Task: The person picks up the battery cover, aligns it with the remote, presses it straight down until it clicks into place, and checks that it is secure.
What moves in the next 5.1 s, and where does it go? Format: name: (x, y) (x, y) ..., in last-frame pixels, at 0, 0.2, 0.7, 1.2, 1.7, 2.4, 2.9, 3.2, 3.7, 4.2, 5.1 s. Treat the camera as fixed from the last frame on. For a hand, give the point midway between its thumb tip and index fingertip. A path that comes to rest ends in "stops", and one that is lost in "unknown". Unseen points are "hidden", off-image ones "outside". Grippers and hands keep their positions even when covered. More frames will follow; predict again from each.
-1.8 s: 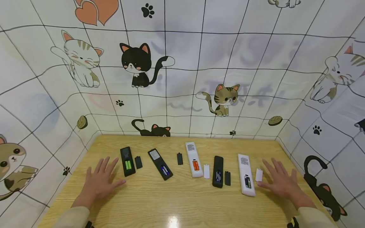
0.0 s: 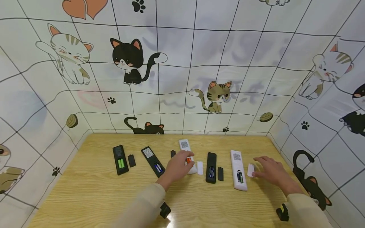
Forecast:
long white remote control: (238, 170) (238, 170) (238, 170) (238, 170) (238, 170) (238, 168) (239, 168) (243, 169) (242, 164) (225, 151) (185, 153)
white battery cover: (251, 170) (251, 170) (251, 170) (251, 170) (250, 170) (252, 170) (254, 172) (256, 173) (256, 167) (244, 165) (216, 168)
left hand: (196, 159) (208, 162) (228, 170) (238, 175) (241, 178) (244, 177) (242, 176) (240, 177) (238, 171) (224, 160) (193, 164)
right hand: (255, 167) (255, 167) (256, 168) (255, 168) (253, 170) (255, 170) (257, 169) (260, 170) (260, 164) (248, 162) (219, 165)

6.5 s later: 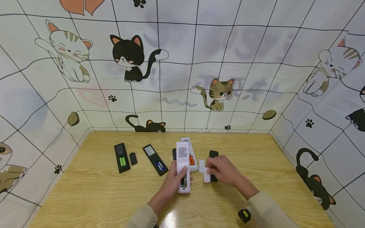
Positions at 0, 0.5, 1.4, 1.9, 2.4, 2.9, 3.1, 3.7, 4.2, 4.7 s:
white battery cover: (207, 175) (202, 179) (188, 180) (186, 181) (186, 182) (186, 185) stops
right hand: (209, 172) (204, 176) (191, 177) (187, 178) (185, 175) (187, 180) (188, 181) (188, 180) (189, 177) (187, 179)

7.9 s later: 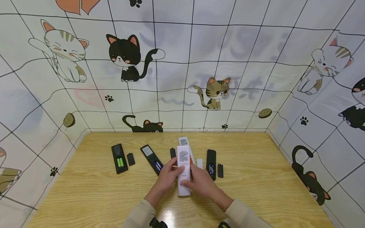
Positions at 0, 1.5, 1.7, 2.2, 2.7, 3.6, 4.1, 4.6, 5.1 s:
long white remote control: (184, 170) (183, 171) (183, 171) (183, 171) (184, 171) (200, 171) (216, 171) (229, 172) (235, 173)
white battery cover: (184, 184) (184, 183) (184, 183) (184, 183) (186, 183) (201, 185) (218, 185) (232, 184) (238, 184)
left hand: (186, 161) (185, 160) (185, 161) (185, 161) (185, 161) (200, 164) (216, 163) (228, 164) (235, 165)
right hand: (186, 177) (187, 180) (187, 179) (188, 178) (190, 175) (225, 161) (239, 159) (245, 159) (246, 160)

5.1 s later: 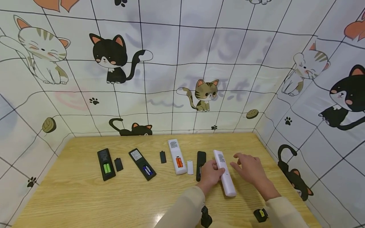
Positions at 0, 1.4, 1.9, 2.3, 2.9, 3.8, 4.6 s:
left hand: (224, 166) (220, 170) (210, 158) (202, 154) (202, 154) (203, 159) (204, 158)
right hand: (235, 161) (231, 163) (225, 164) (220, 166) (213, 169) (211, 172) (213, 173)

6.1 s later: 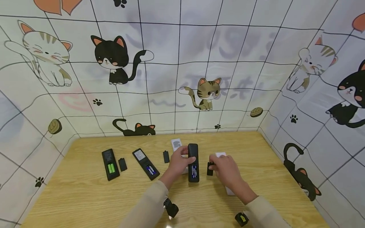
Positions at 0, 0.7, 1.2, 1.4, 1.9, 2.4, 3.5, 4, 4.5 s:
rounded black remote control: (193, 163) (182, 172) stops
black battery cover: (210, 169) (198, 172) (191, 174) (188, 176) (183, 179) (182, 180) stops
left hand: (195, 152) (182, 161) stops
right hand: (213, 167) (199, 170) (193, 173) (190, 174) (185, 176) (183, 177) stops

